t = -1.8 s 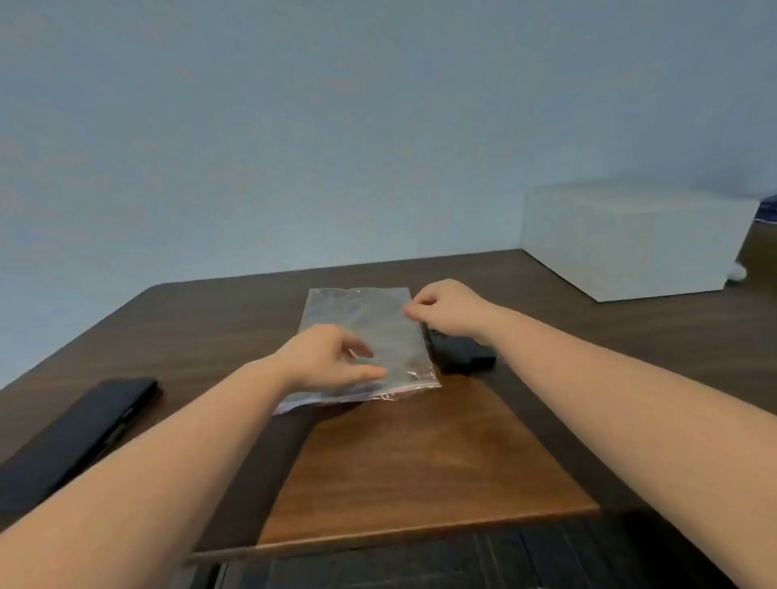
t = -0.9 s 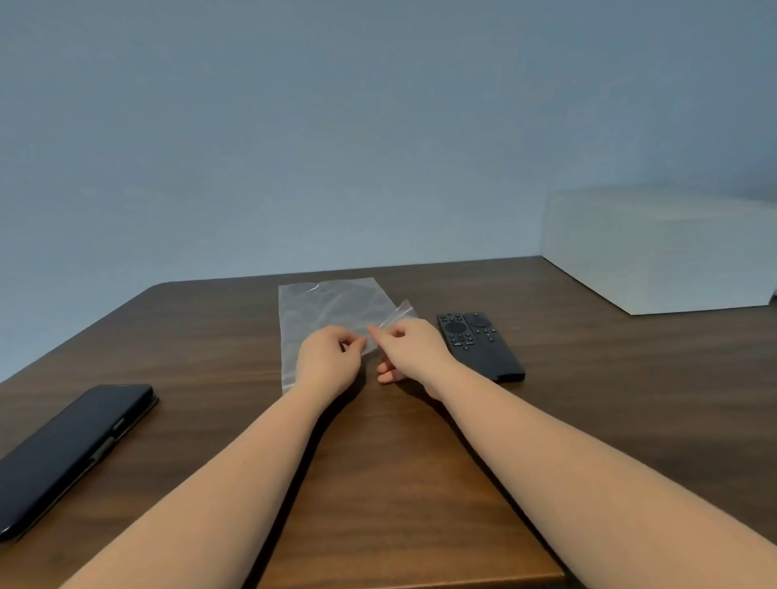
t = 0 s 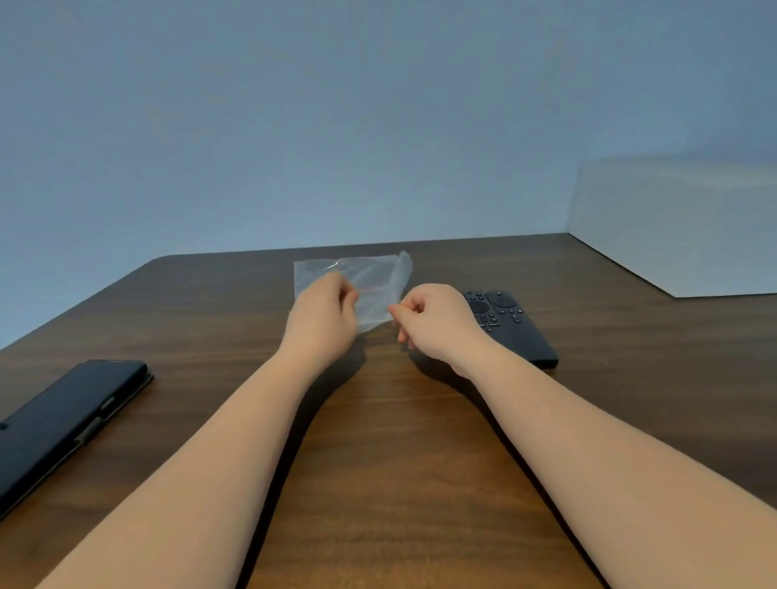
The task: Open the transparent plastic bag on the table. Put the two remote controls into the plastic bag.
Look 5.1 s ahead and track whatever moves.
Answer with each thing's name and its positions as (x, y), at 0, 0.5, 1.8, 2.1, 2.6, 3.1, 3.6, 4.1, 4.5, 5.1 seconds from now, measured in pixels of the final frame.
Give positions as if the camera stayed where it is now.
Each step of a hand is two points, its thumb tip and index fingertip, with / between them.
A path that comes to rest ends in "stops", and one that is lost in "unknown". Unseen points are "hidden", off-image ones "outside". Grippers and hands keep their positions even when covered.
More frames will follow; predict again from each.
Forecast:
transparent plastic zip bag: (362, 289) (359, 287) (361, 288) (370, 290) (354, 279) (421, 285) (418, 291) (416, 288) (412, 286) (415, 292)
black remote control: (486, 317) (486, 317) (468, 292) (455, 302) (379, 284) (409, 311) (402, 323) (394, 308) (386, 282) (392, 290)
black remote control: (522, 329) (522, 329) (522, 329) (522, 329) (522, 329) (522, 329) (522, 329) (522, 329) (522, 329) (508, 309)
left hand: (352, 289)/(352, 300) (358, 282)/(321, 257) (328, 299)/(331, 250) (353, 308)/(365, 281) (323, 308)/(324, 261) (380, 324)/(403, 270) (377, 325)/(393, 278) (383, 324)/(402, 282) (379, 330)/(397, 288) (379, 323)/(393, 280)
right hand: (394, 299)/(398, 324) (405, 308)/(405, 328) (462, 331)/(460, 299) (457, 323)/(457, 287) (402, 306)/(385, 284) (406, 319)/(406, 293) (396, 356)/(388, 324) (394, 325)/(405, 332) (405, 318)/(390, 318) (498, 325)/(512, 293)

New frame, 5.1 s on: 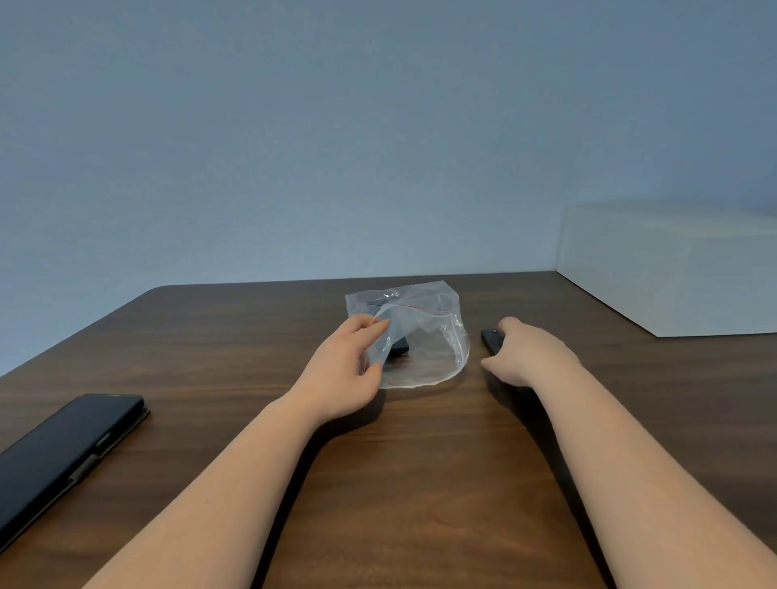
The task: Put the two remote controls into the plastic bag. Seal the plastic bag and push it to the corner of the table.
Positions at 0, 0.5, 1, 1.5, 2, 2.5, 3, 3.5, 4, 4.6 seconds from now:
black remote control: (499, 347) (466, 303) (435, 363) (431, 347) (445, 371) (426, 347) (414, 328) (409, 317) stops
left hand: (375, 360)/(389, 318) (378, 356)/(386, 312) (381, 356)/(380, 308) (386, 366)/(398, 315) (386, 367)/(398, 320) (384, 365)/(396, 318) (386, 365)/(398, 320) (402, 394)/(397, 380) (378, 356)/(372, 361) (380, 339)/(382, 342)
right hand: (489, 363)/(502, 331) (460, 303)/(468, 267) (433, 371)/(417, 347) (437, 351)/(436, 349) (460, 415)/(440, 347) (434, 364)/(448, 366) (431, 354)/(419, 350) (455, 336)/(442, 322) (497, 296)/(486, 299) (390, 340)/(390, 300)

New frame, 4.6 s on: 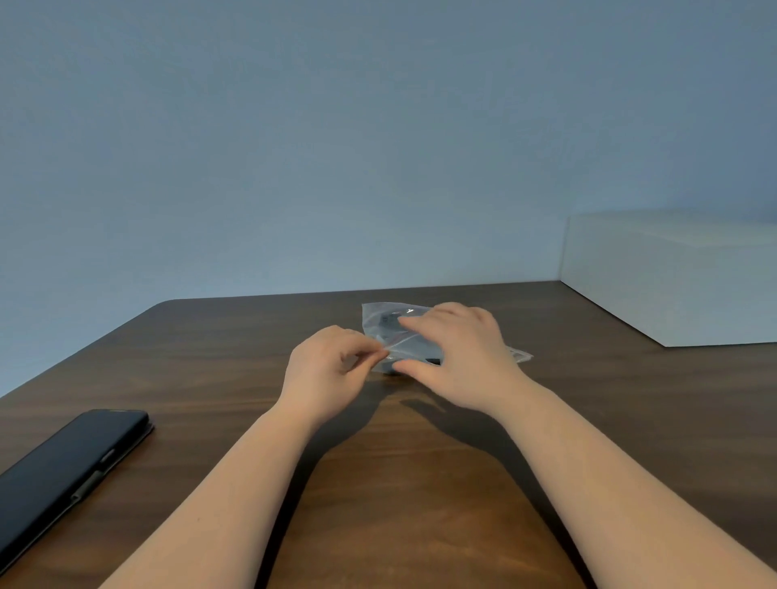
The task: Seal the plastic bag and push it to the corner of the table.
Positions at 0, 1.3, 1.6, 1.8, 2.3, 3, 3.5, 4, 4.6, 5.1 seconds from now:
left hand: (384, 352)/(386, 355) (378, 350)/(377, 347) (371, 347)/(374, 349) (372, 348)/(376, 350) (378, 352)/(381, 354) (367, 343)/(367, 352) (354, 337)/(358, 347) (389, 357)/(386, 361) (386, 358)/(386, 361) (396, 361)/(392, 352)
right hand: (394, 353)/(394, 313) (405, 330)/(397, 336) (399, 332)/(393, 327) (389, 345)/(383, 330) (380, 343)/(373, 348) (401, 350)/(406, 357) (430, 341)/(437, 356) (405, 344)/(402, 348) (414, 336)/(411, 345) (417, 336)/(414, 341)

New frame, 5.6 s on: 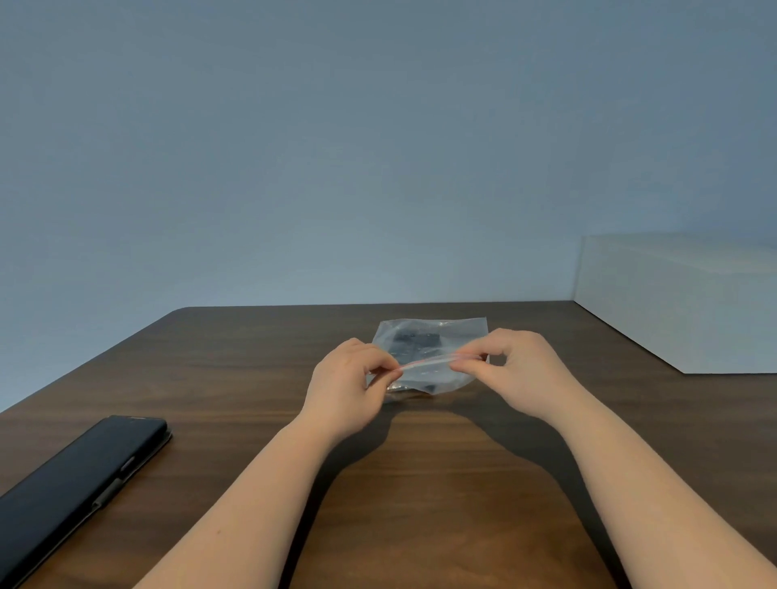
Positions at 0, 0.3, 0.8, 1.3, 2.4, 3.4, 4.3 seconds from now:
transparent plastic zip bag: (426, 356) (431, 356) (430, 355) (431, 364) (444, 379) (580, 340) (579, 339)
black remote control: (407, 356) (407, 356) (407, 356) (407, 356) (423, 353) (570, 321) (576, 319)
black remote control: (429, 356) (429, 356) (429, 356) (429, 356) (448, 357) (598, 324) (602, 320)
left hand: (400, 370)/(402, 374) (409, 376)/(413, 367) (434, 376)/(441, 376) (408, 399)/(409, 407) (438, 411)/(405, 357) (590, 362)/(548, 324) (575, 359)/(530, 335)
right hand: (452, 360)/(448, 363) (450, 364)/(441, 364) (442, 370)/(435, 377) (478, 389)/(477, 400) (448, 422)/(464, 386) (610, 366)/(622, 349) (613, 362)/(626, 373)

